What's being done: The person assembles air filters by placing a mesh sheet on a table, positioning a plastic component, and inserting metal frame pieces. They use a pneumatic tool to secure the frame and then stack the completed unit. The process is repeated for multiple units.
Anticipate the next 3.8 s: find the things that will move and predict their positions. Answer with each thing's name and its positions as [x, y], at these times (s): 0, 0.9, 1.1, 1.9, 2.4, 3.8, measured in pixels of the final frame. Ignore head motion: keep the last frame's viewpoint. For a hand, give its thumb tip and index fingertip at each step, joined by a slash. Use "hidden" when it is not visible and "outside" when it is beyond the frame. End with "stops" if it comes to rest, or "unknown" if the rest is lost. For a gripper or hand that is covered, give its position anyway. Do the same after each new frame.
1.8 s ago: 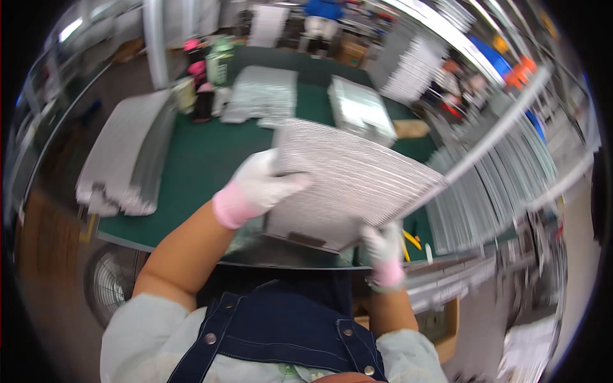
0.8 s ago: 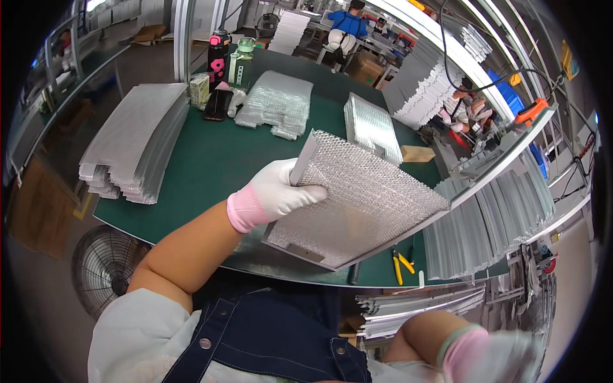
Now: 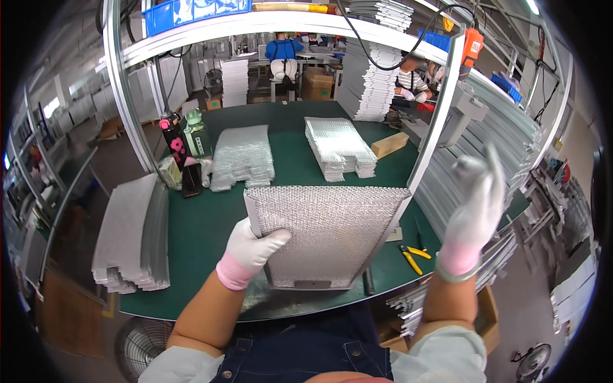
metal mesh filter with aluminium frame: [321, 237] [323, 234] [323, 234] [322, 229] [323, 225] [344, 346]
left hand: [290, 231]/[291, 212] [292, 235]/[293, 214] [290, 235]/[292, 215] [292, 229]/[292, 209] [292, 223]/[294, 204] [291, 311]/[303, 296]
right hand: [485, 173]/[488, 144] [383, 217]/[382, 194] [384, 217]/[380, 197] [489, 206]/[495, 177] [477, 205]/[476, 174] [345, 290]/[342, 286]

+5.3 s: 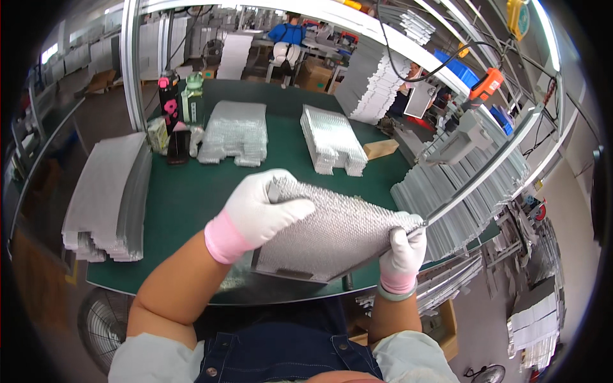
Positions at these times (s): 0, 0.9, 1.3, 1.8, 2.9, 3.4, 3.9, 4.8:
left hand: [308, 205]/[305, 199] [317, 193]/[316, 185] [315, 200]/[316, 191] [315, 203]/[313, 196] [309, 220]/[306, 208] [300, 222]/[299, 209] [301, 219]/[299, 205] [300, 218]/[297, 204]
right hand: [396, 233]/[400, 225] [404, 218]/[408, 203] [405, 220]/[405, 205] [400, 222]/[407, 209] [400, 237]/[403, 229] [400, 239]/[399, 233] [397, 238]/[398, 229] [391, 240]/[395, 229]

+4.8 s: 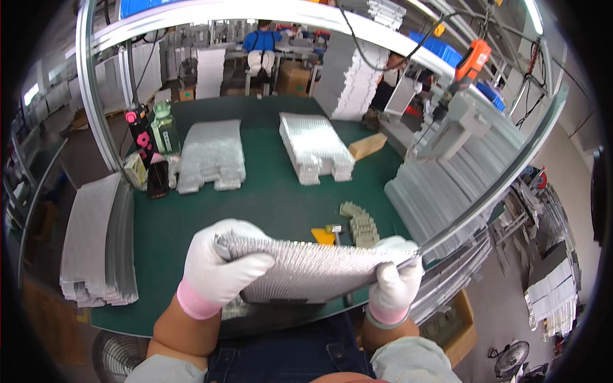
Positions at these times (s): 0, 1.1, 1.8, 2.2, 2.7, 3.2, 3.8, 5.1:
metal mesh filter with aluminium frame: [306, 270] [299, 254] [303, 258] [307, 256] [306, 259] [303, 257] [300, 254] [306, 299]
left hand: [270, 262]/[265, 246] [273, 244]/[262, 232] [270, 240]/[261, 229] [270, 239]/[263, 228] [271, 240]/[263, 230] [272, 236]/[268, 225] [272, 222]/[273, 211] [275, 253]/[257, 233]

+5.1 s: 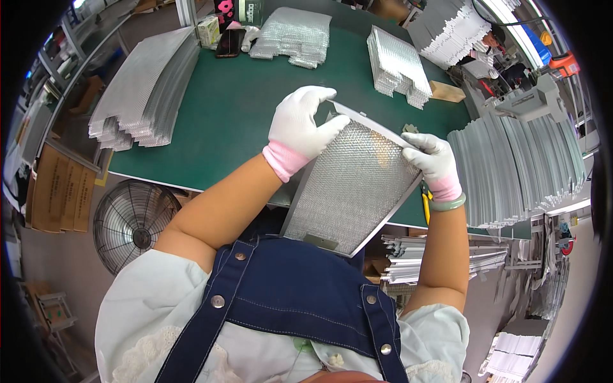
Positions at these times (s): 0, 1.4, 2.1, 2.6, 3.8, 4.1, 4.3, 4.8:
metal mesh filter with aluminium frame: [350, 182] [343, 184] [334, 189] [306, 172] stops
yellow plastic scraper: hidden hidden hidden [379, 147] [316, 118] [309, 112] stops
left hand: [341, 119]/[330, 92] [342, 132]/[327, 103] [323, 133]/[320, 113] [276, 105]/[269, 99] [286, 111]/[275, 97] stops
right hand: [405, 153]/[402, 136] [362, 133]/[378, 134] [350, 139]/[363, 131] [381, 182]/[394, 186] [318, 130]/[325, 136] [310, 129]/[314, 128] [314, 135]/[323, 122] [308, 131]/[315, 126]

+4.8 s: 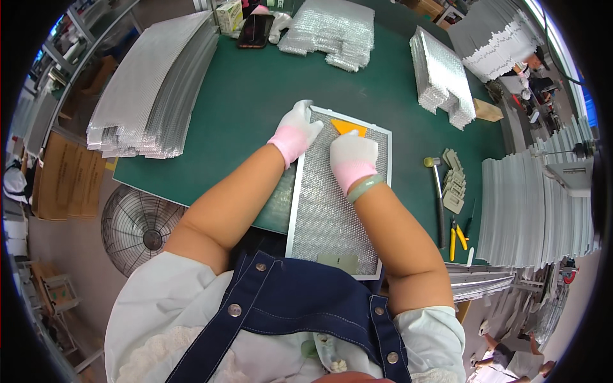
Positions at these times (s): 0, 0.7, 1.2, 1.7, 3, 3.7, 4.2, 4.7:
metal mesh filter with aluminium frame: [337, 194] [340, 191] [406, 157] [342, 190] [347, 153] [374, 151] [387, 147] [388, 156]
yellow plastic scraper: [349, 129] [339, 138] [409, 201] stops
small mallet with black handle: [439, 199] [439, 199] [437, 186] [448, 201] [468, 266] [451, 276] stops
orange power screwdriver with grey screw feeder: [573, 170] [573, 170] [573, 170] [573, 170] [573, 170] [592, 173] hidden [569, 246]
left hand: [320, 123]/[308, 102] [316, 123]/[305, 104] [400, 10]/outside [398, 283]/[418, 262] [401, 257]/[399, 227] [397, 257]/[399, 241] [420, 254]/[430, 230] [438, 257]/[438, 234]
right hand: [343, 148]/[350, 141] [347, 156]/[341, 144] [437, 200]/[452, 197] [436, 215]/[442, 213] [481, 285]/[484, 274] [590, 188]/[590, 177] unknown

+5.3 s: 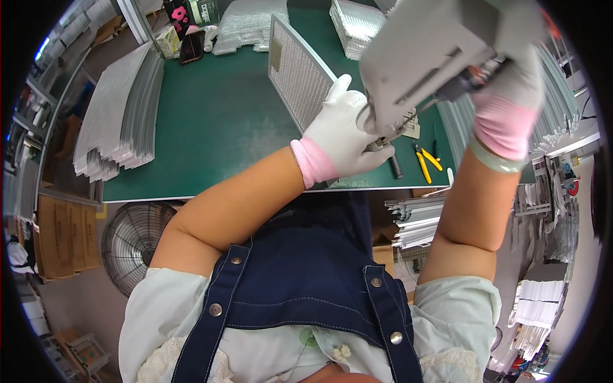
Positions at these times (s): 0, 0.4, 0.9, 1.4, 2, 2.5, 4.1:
metal mesh filter with aluminium frame: [302, 81] [313, 81] [314, 81] [282, 134] [339, 113] [383, 222] [387, 187]
orange power screwdriver with grey screw feeder: [450, 57] [442, 52] [467, 63] [499, 82] [500, 95] [458, 111] hidden
left hand: [391, 151]/[392, 129] [399, 148]/[390, 129] [401, 150]/[393, 129] [346, 200]/[350, 178] [317, 39]/[297, 23] [351, 217]/[355, 214] [380, 159]/[372, 147]
right hand: [512, 26]/outside [472, 22]/[458, 12] [496, 53]/[490, 53] [529, 55]/[518, 52] [521, 68]/[518, 73] [505, 65]/[500, 61] unknown

